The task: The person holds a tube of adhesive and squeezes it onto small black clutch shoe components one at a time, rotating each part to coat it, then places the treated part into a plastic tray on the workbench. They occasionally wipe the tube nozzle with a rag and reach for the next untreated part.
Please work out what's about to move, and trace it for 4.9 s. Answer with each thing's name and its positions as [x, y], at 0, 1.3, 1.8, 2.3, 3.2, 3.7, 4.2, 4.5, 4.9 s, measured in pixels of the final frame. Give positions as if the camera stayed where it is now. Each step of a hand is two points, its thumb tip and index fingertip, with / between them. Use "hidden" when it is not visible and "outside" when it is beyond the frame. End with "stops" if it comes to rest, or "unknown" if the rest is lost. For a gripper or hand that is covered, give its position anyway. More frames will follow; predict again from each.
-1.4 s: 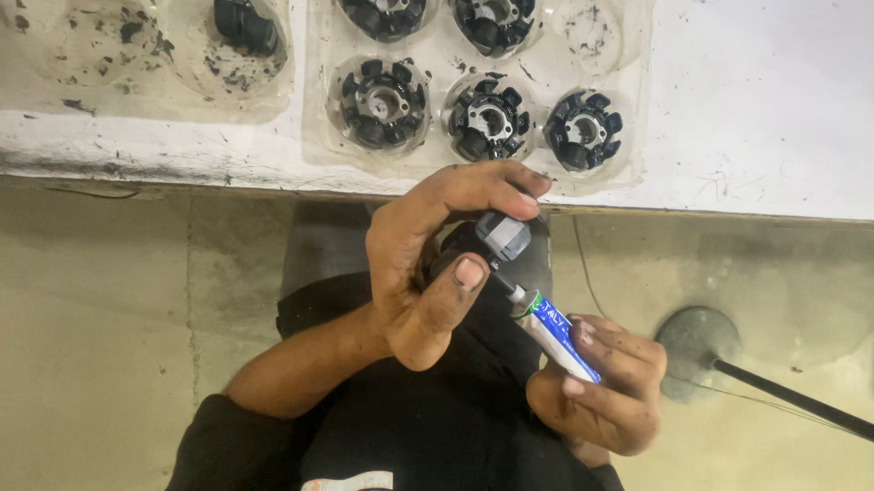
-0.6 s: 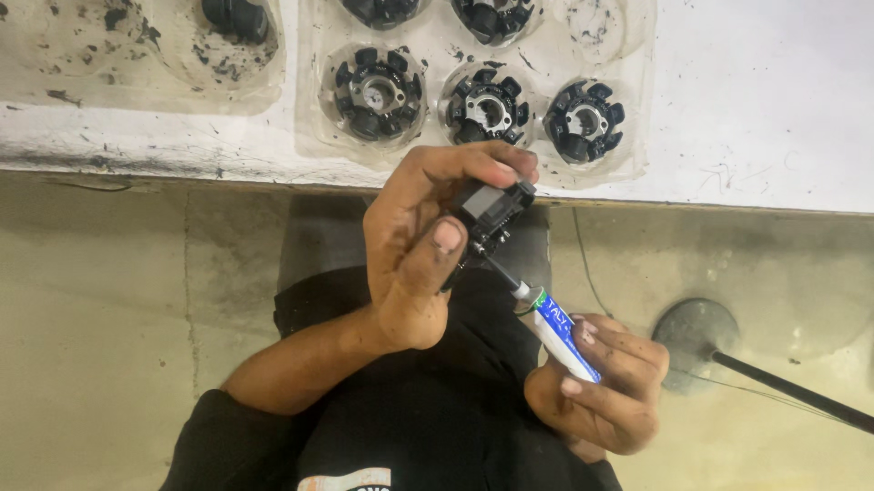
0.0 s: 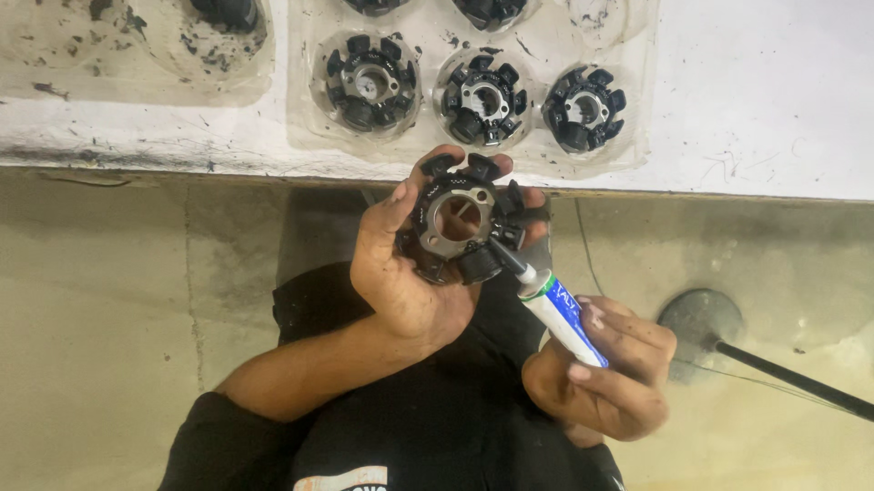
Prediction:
blue and white adhesive tube: [560, 315] [707, 210] [772, 73] [775, 61] [499, 100] [502, 63] outside outside outside
black spoked ring with metal hub: [462, 220] hidden outside stops
black spoked ring with metal hub: hidden hidden hidden hidden [437, 187] [459, 175] [463, 139] [483, 123] [492, 113]
right hand: [566, 320]/[596, 359] [714, 225]/[755, 256] [775, 79]/[825, 100] [799, 58]/[843, 100] [510, 109]/[548, 127] [502, 85]/[530, 86] outside outside outside

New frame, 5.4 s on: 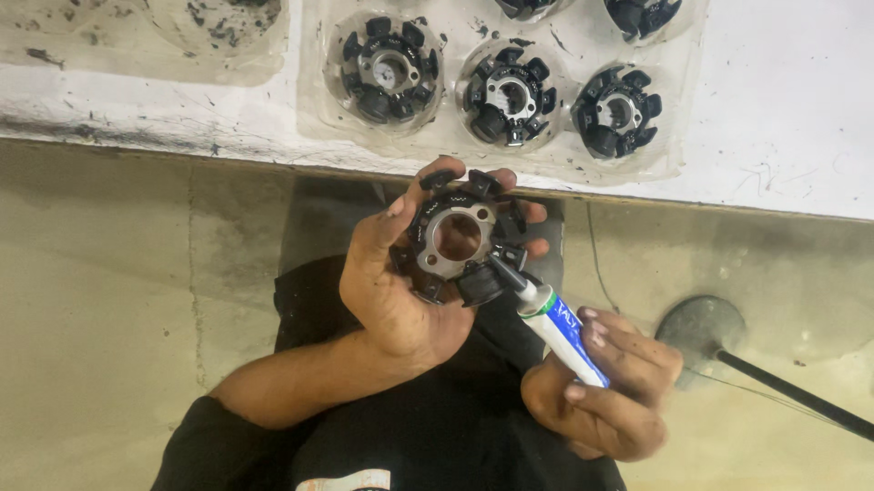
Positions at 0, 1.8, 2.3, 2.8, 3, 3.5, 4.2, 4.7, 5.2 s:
blue and white adhesive tube: [560, 333] [567, 305] [481, 373] [376, 346] [332, 339] outside [311, 478] [378, 473] [406, 454]
black spoked ring with metal hub: [459, 237] outside outside outside outside outside hidden hidden hidden
black spoked ring with metal hub: hidden hidden hidden hidden outside outside outside [221, 465] [273, 431]
right hand: [581, 329]/[601, 380] [579, 323]/[628, 355] [489, 391]/[522, 419] [390, 364]/[419, 392] [342, 360]/[374, 385] outside outside [395, 484]/outside [429, 461]/outside

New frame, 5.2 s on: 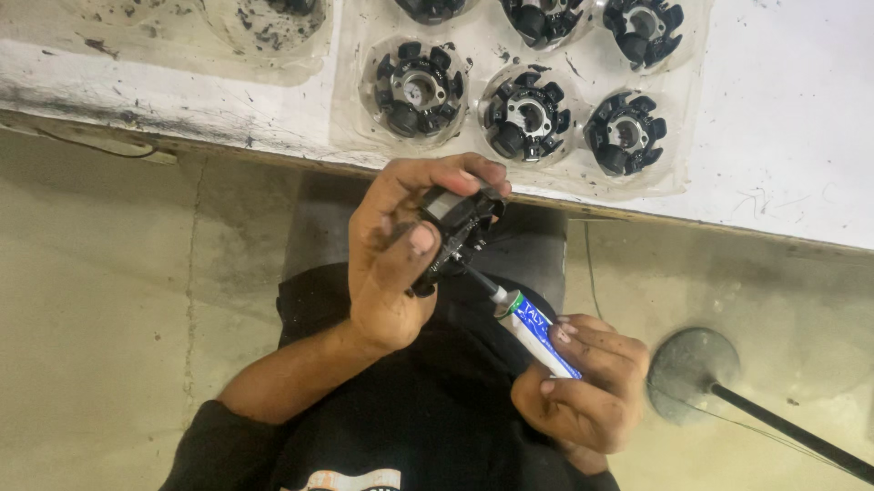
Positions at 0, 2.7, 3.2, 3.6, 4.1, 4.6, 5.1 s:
blue and white adhesive tube: [534, 331] [668, 215] [601, 222] [595, 251] [604, 253] [608, 275] [630, 283]
black spoked ring with metal hub: hidden hidden hidden hidden [562, 105] [557, 152] [558, 169]
right hand: [559, 339]/[563, 373] [670, 225]/[699, 237] [608, 235]/[632, 245] [602, 262]/[630, 277] [603, 261]/[637, 278] [604, 275]/[651, 297] [634, 285]/[676, 311]

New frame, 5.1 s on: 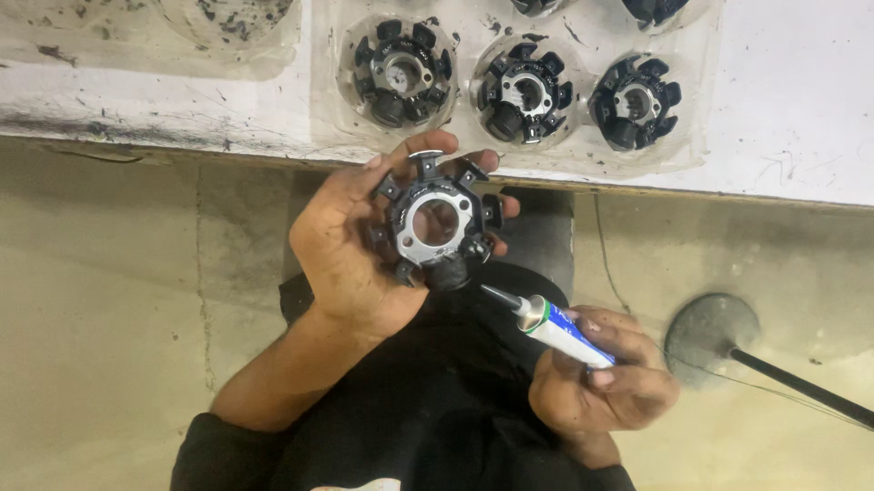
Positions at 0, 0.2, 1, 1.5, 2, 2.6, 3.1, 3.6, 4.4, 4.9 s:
blue and white adhesive tube: [563, 333] [580, 338] [556, 351] [554, 349] [547, 352] [588, 332] [593, 319] [598, 308] [749, 329] [775, 323]
black spoked ring with metal hub: [436, 222] [469, 223] [503, 277] [494, 272] [480, 271] [491, 254] [499, 239] [509, 228] hidden hidden
left hand: [364, 162]/[453, 149] [396, 173]/[488, 149] [473, 290]/[520, 242] [455, 267]/[507, 236] [441, 264]/[491, 235] [434, 238]/[481, 204] [446, 214]/[499, 193] [458, 196]/[515, 186] unknown
right hand: [567, 337]/[616, 369] [581, 346]/[630, 376] [564, 370]/[578, 384] [568, 367]/[574, 381] [566, 362]/[568, 384] [602, 328]/[627, 371] [608, 315]/[628, 355] [607, 317]/[633, 346] [751, 332]/[781, 361] [776, 332]/[804, 356]

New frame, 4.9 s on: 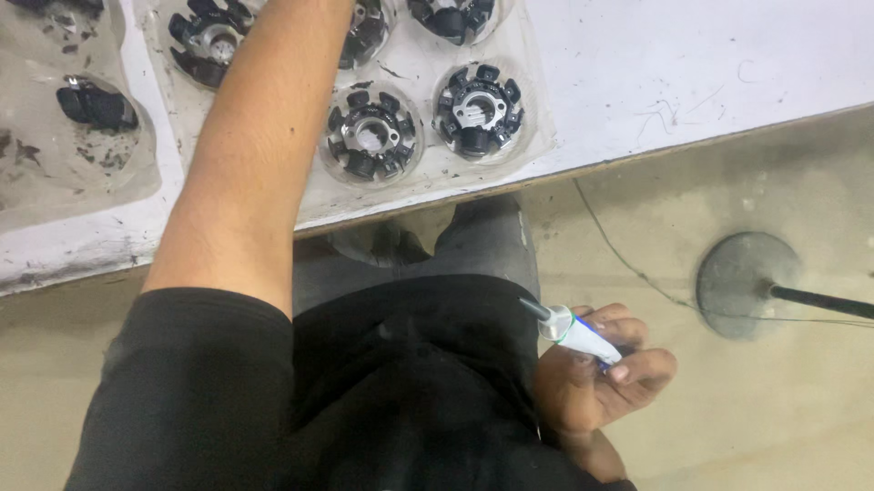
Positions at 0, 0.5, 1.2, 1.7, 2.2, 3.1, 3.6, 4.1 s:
blue and white adhesive tube: [583, 337] [468, 268] [313, 318] [295, 324] [299, 382] [333, 364] [349, 362] [363, 363]
small black coil with metal core: [85, 104] [85, 104] [118, 188] [149, 264] [249, 325] [275, 306] [286, 302] [312, 329]
right hand: [581, 347]/[619, 363] [467, 282]/[502, 289] [316, 334]/[357, 334] [296, 342]/[343, 340] [301, 384]/[336, 413] [331, 365]/[364, 399] [351, 359]/[381, 396] [356, 374]/[397, 395]

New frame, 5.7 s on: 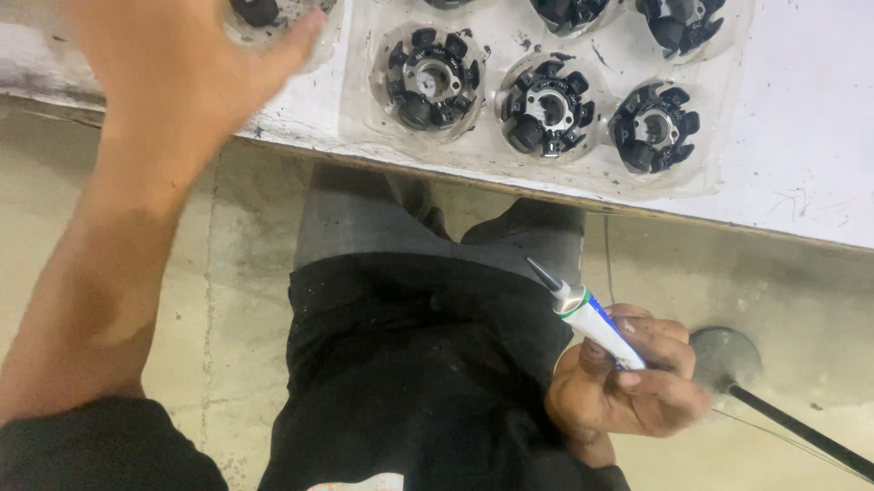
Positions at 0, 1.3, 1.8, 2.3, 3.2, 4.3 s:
blue and white adhesive tube: [597, 326] [587, 322] [587, 333] [565, 334] [530, 336] [542, 339]
small black coil with metal core: hidden hidden hidden hidden [422, 256] [451, 265]
left hand: [280, 50]/[251, 13] [295, 112]/[290, 47] unknown
right hand: [599, 334]/[643, 373] [587, 330]/[628, 363] [589, 340]/[628, 375] [570, 345]/[612, 375] [541, 346]/[581, 372] [547, 342]/[569, 379]

